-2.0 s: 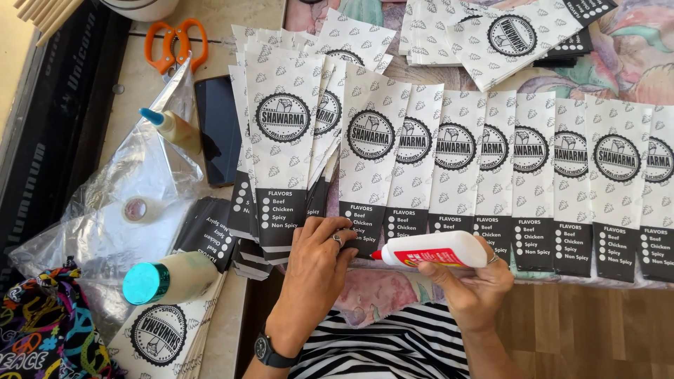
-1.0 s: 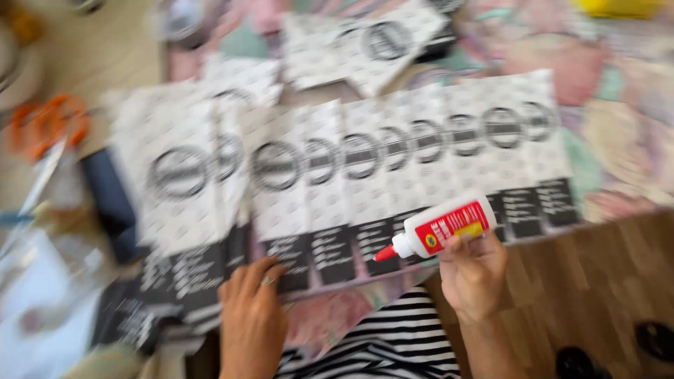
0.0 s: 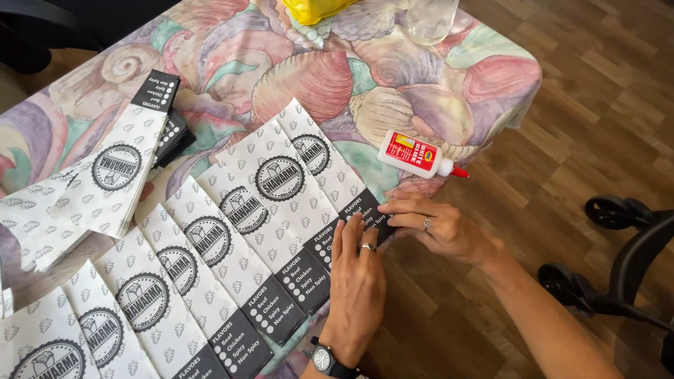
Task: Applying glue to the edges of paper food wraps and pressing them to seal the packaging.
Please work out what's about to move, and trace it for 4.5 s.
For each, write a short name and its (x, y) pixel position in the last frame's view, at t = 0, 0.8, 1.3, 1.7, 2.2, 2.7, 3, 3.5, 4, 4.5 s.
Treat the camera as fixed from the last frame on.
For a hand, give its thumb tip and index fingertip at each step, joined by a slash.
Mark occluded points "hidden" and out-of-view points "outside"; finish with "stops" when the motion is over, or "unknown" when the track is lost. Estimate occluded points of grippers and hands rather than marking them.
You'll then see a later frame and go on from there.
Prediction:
left hand: (373, 247)/(374, 231) (369, 239)/(375, 251) (363, 253)/(366, 234) (375, 244)/(365, 239) (391, 238)/(373, 238) (382, 244)/(376, 239) (370, 262)/(375, 221) (344, 283)/(344, 266) (341, 287)/(350, 284) (336, 293)/(353, 290)
right hand: (396, 232)/(385, 221) (392, 219)/(398, 223) (385, 218)/(396, 210) (386, 217)/(393, 214) (382, 219)/(394, 212) (385, 217)/(394, 209) (393, 219)/(375, 221) (371, 264)/(362, 257) (379, 256)/(369, 259) (367, 252)/(363, 253)

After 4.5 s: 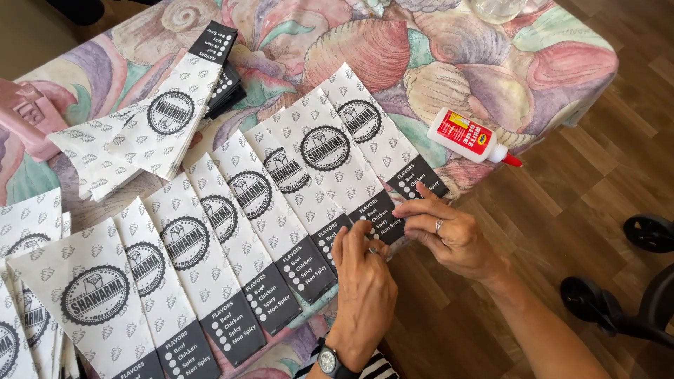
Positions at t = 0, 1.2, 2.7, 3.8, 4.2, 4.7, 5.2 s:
left hand: (367, 266)/(384, 265) (374, 250)/(374, 232) (332, 289)/(348, 278) (342, 276)/(337, 265) (356, 262)/(344, 258) (339, 271)/(341, 259) (331, 280)/(341, 261)
right hand: (406, 229)/(401, 229) (402, 216)/(399, 213) (383, 261)/(373, 261) (354, 258)/(365, 246) (361, 251)/(365, 246) (359, 249)/(361, 245) (365, 245)/(360, 243)

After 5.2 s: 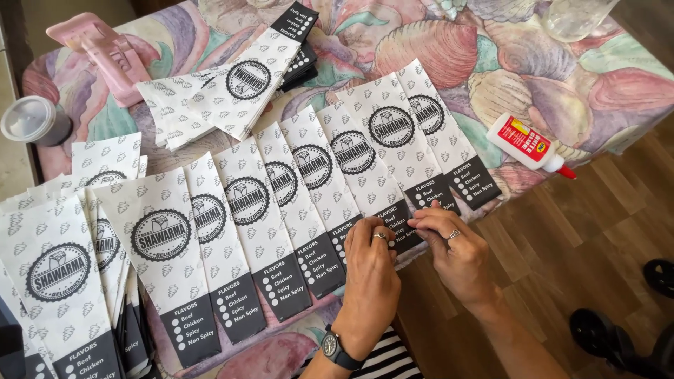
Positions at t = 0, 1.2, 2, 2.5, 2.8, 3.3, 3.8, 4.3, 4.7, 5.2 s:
left hand: (376, 257)/(391, 240) (362, 281)/(358, 278) (351, 274)/(348, 273) (353, 273)/(352, 261) (348, 278)/(353, 261) (352, 275)/(355, 258) (347, 279)/(358, 257) (319, 301)/(314, 288) (319, 304)/(317, 306) (321, 290)/(311, 297)
right hand: (419, 227)/(415, 224) (390, 264)/(382, 260) (378, 250)/(379, 242) (381, 250)/(378, 243) (374, 252)/(378, 241) (387, 245)/(379, 238) (389, 249)/(379, 250) (345, 288)/(333, 276) (355, 283)/(345, 280) (342, 275)/(343, 273)

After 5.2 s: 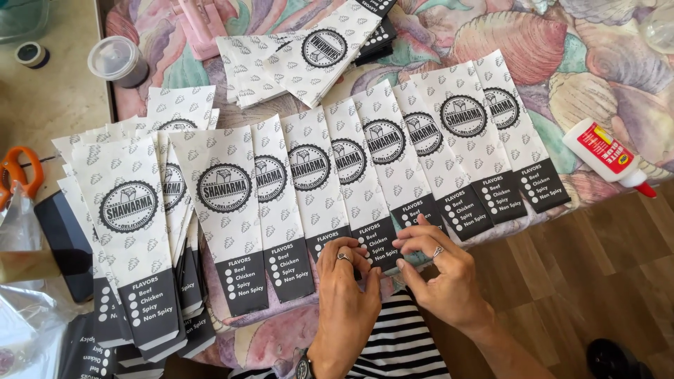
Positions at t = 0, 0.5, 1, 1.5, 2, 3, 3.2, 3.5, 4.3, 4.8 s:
left hand: (372, 269)/(364, 273) (389, 266)/(370, 259) (361, 271)/(367, 258) (365, 271)/(369, 259) (346, 293)/(340, 275) (322, 298)/(329, 290) (313, 299)/(327, 293) (320, 289)/(329, 283) (316, 286)/(318, 273) (322, 280)/(320, 266)
right hand: (399, 257)/(402, 255) (394, 253)/(394, 244) (379, 264)/(392, 244) (397, 254)/(393, 243) (391, 259)/(386, 244) (365, 286)/(357, 277) (366, 285)/(358, 278) (359, 279)/(355, 276) (353, 273)/(351, 262) (363, 267)/(349, 259)

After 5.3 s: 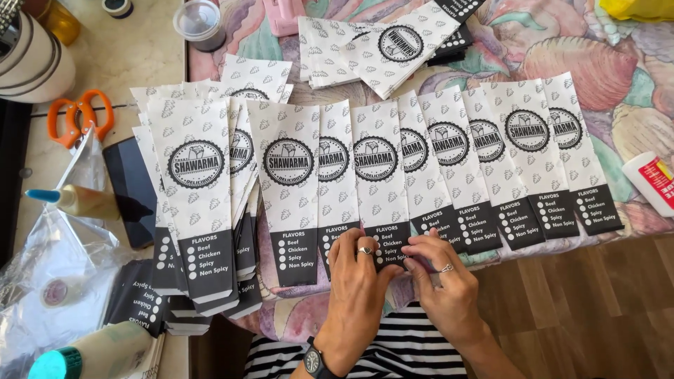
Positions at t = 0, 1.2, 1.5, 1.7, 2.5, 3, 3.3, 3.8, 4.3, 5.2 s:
shawarma paper wrapper: (337, 188) (341, 194) (341, 195) (341, 193) (343, 194) (343, 195) (342, 194) (342, 193) (344, 193) (361, 183)
left hand: (398, 267)/(377, 252) (329, 290)/(338, 289) (332, 293)/(337, 286) (338, 292)/(337, 285) (336, 278)/(330, 279) (356, 271)/(333, 265) (336, 274)/(332, 265) (357, 271)/(334, 266) (327, 275)/(333, 264) (305, 299)/(308, 274)
right hand: (409, 259)/(407, 250) (373, 285)/(365, 280) (373, 289)/(365, 280) (373, 286)/(367, 278) (366, 269)/(367, 270) (362, 270)/(359, 261) (365, 267)/(359, 258) (365, 270)/(358, 259) (367, 268)/(361, 261) (323, 291)/(318, 274)

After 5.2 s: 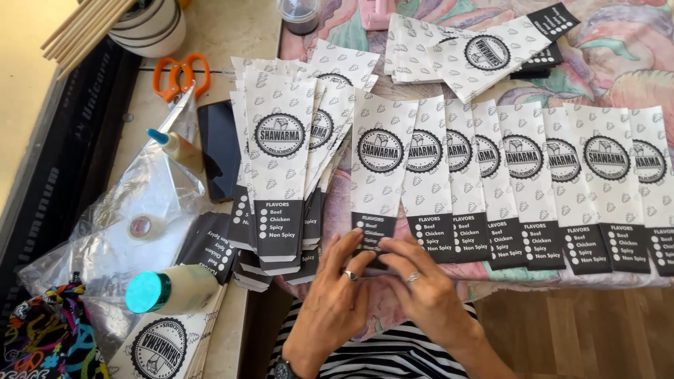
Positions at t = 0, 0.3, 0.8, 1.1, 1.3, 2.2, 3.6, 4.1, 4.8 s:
left hand: (364, 278)/(374, 254) (370, 276)/(375, 269) (371, 272)/(371, 270) (374, 264)/(368, 265) (371, 262)/(364, 260) (366, 260)/(368, 246) (418, 319)/(415, 316) (379, 312)/(363, 298) (324, 288)/(312, 288)
right hand: (382, 274)/(381, 257) (401, 278)/(400, 267) (406, 270)/(401, 265) (404, 261)/(403, 266) (403, 258)/(399, 248) (388, 260)/(397, 246) (431, 315)/(427, 306) (426, 301)/(430, 292) (446, 287)/(447, 281)

